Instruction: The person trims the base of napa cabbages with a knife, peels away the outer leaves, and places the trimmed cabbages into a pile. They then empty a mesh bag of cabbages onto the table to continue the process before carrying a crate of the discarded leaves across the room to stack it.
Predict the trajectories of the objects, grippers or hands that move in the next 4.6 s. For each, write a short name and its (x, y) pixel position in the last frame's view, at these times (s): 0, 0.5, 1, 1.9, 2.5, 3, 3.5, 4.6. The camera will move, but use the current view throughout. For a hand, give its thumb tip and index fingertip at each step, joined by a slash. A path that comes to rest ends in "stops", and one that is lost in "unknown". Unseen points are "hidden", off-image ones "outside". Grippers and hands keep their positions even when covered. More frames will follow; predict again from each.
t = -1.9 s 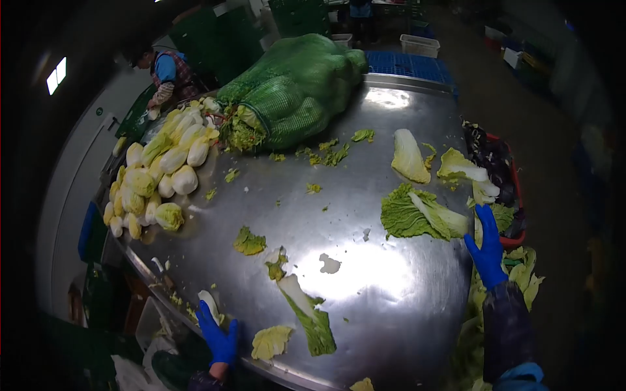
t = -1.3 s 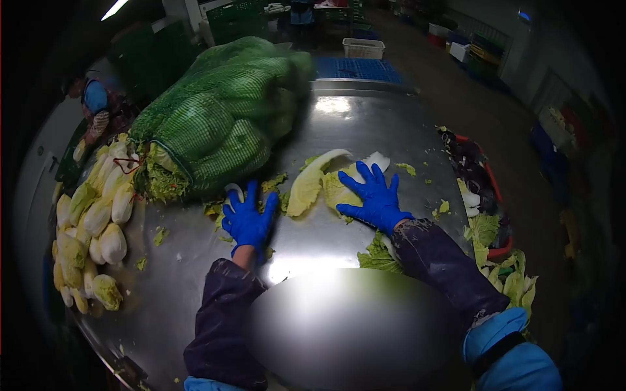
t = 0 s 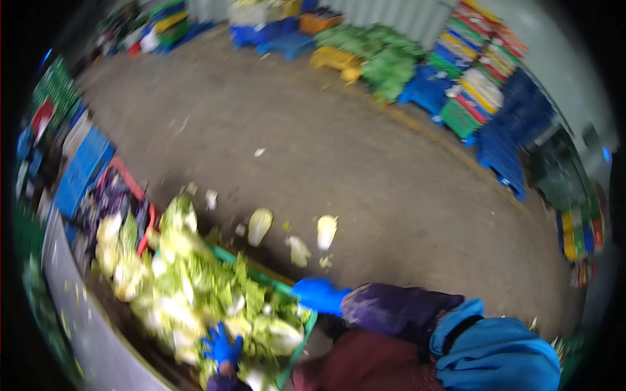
white cabbage leaf with yellow edge: (259, 226) (259, 226) (259, 226) (259, 226) (255, 228) (245, 217) (267, 254) hidden
small pale green cabbage leaf: (298, 251) (298, 251) (298, 251) (298, 251) (298, 251) (290, 275) (259, 267) hidden
left hand: (243, 340)/(218, 323) (245, 335)/(227, 325) (237, 333)/(222, 327) (264, 256)/(267, 252) (296, 252)/(308, 253) (285, 277)/(287, 280) (263, 255)/(263, 260) (227, 363)/(224, 387)
right hand: (300, 304)/(299, 296) (320, 279)/(319, 270) (260, 253)/(260, 250) (272, 224)/(273, 224) (261, 219)/(246, 215) (244, 206)/(242, 206) (273, 257)/(271, 257) (170, 276)/(155, 270)

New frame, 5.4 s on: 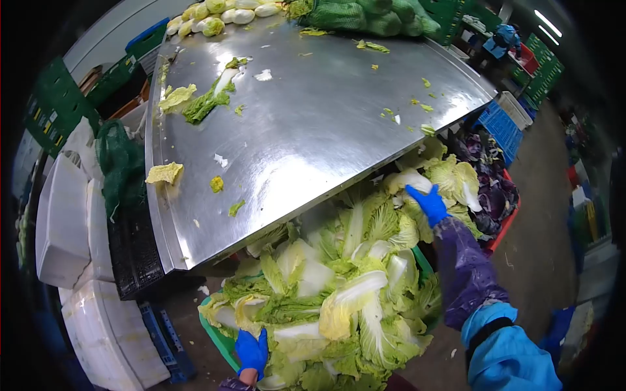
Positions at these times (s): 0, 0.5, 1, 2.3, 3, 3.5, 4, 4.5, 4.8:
green crate of cabbage leaves: (323, 308) (320, 325) (318, 321) (323, 317) hidden hidden (504, 357) (536, 338) (547, 324)
left hand: (264, 333)/(244, 328) (257, 335)/(250, 329) (255, 338)/(238, 328) (235, 386)/(241, 387) unknown
right hand: (404, 195)/(432, 179) (358, 240)/(368, 217) (379, 258)/(368, 243) (423, 282)/(423, 277) unknown

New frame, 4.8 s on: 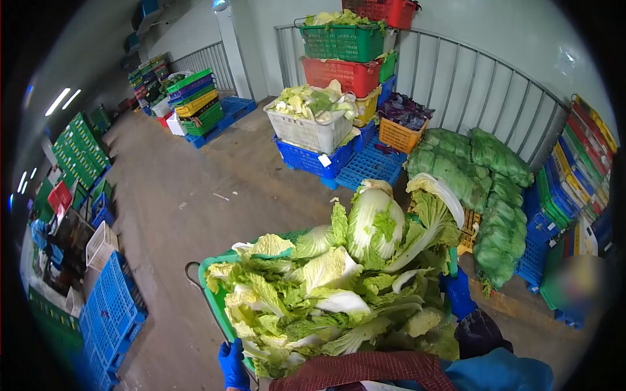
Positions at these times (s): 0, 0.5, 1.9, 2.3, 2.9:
green crate of cabbage leaves: (328, 298) (289, 171) (300, 93) (301, 95) (308, 86)
left hand: (237, 339)/(236, 343) (223, 201)/(222, 204) (258, 71)/(261, 73) (257, 68)/(261, 67) (285, 72)/(284, 77)
right hand: (439, 276)/(442, 269) (385, 173)/(387, 169) (378, 102)/(382, 104) (390, 106)/(396, 106) (367, 90)/(370, 91)

